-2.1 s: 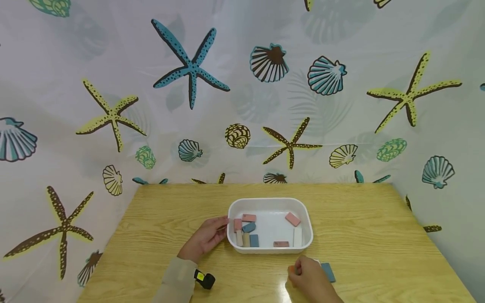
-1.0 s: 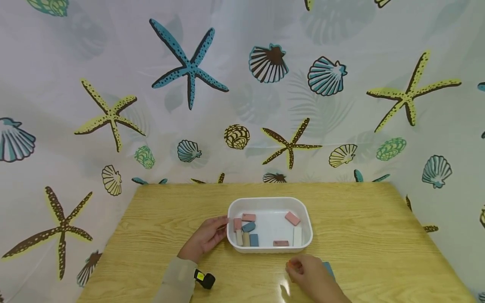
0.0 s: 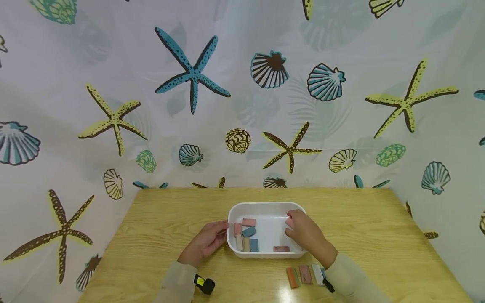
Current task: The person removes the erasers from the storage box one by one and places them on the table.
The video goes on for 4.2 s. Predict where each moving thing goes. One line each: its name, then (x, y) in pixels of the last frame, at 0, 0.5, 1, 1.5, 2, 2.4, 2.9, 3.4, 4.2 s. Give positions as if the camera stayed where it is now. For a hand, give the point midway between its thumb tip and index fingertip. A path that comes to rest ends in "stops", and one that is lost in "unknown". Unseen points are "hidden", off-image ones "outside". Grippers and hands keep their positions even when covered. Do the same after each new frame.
light pink eraser: hidden hidden hidden (283, 223) (280, 224) (279, 227) (280, 251) (279, 273) (275, 277)
right hand: (287, 219) (288, 222) (287, 220) (283, 220) (278, 218) (278, 220) (279, 243) (277, 266) (274, 271)

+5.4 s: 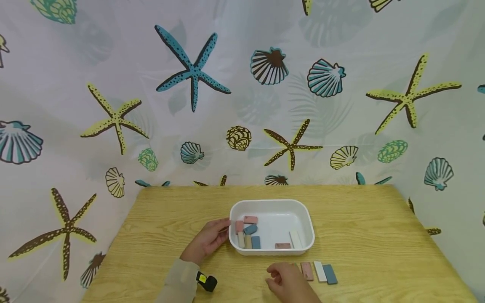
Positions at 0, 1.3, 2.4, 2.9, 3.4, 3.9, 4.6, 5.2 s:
long white eraser: (295, 240) hidden (284, 231) (280, 231) (278, 233) (296, 248) (339, 265) (339, 270)
right hand: (267, 269) (291, 228) (285, 225) (281, 219) (278, 221) (292, 235) (333, 255) (333, 259)

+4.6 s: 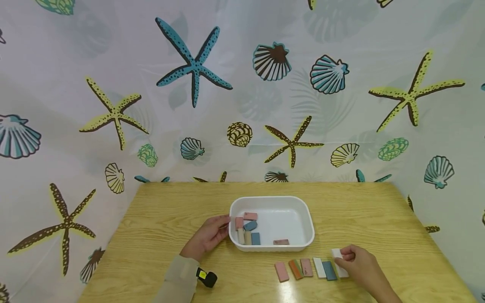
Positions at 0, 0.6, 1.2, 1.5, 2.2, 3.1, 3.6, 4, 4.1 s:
long white eraser: (339, 263) (339, 267) (332, 269) (326, 270) stops
slate blue eraser: (330, 270) (330, 270) (323, 271) (317, 271) stops
short white eraser: (319, 268) (319, 268) (313, 268) (308, 269) stops
right hand: (333, 252) (333, 256) (328, 257) (323, 257) (320, 229) (282, 232) (277, 238) stops

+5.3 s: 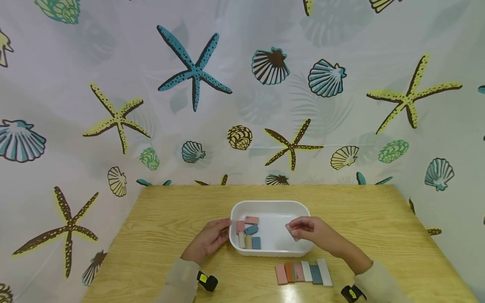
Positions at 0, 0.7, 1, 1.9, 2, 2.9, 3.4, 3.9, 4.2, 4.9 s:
narrow dusty pink eraser: (293, 232) (325, 253) (335, 260) (333, 273) stops
right hand: (289, 225) (321, 243) (331, 252) (329, 265) (330, 264) (328, 244) (296, 228) (272, 233) (265, 236) (255, 235)

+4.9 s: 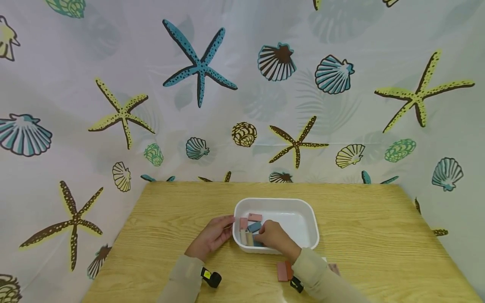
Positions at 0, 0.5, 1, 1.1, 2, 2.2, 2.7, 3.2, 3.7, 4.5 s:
blue rectangular eraser: (258, 242) (256, 242) (256, 241) (256, 241) (275, 232) (288, 236) (323, 263) (341, 284) (341, 291) (340, 291)
right hand: (258, 232) (257, 233) (257, 235) (257, 235) (275, 222) (286, 226) (319, 252) (337, 272) (337, 277) (335, 278)

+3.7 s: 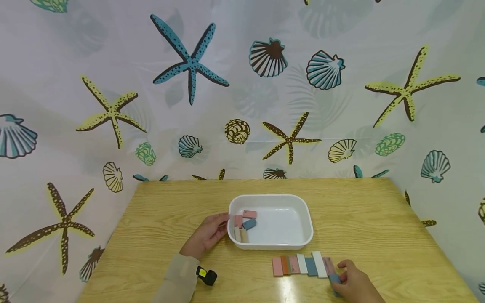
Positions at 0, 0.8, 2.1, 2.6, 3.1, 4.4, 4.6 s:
tan eraser: (244, 236) (244, 236) (244, 236) (243, 235) (242, 234) (254, 226) (255, 226)
right hand: (331, 270) (329, 271) (254, 232) (248, 232) (247, 232) (257, 219) (259, 219)

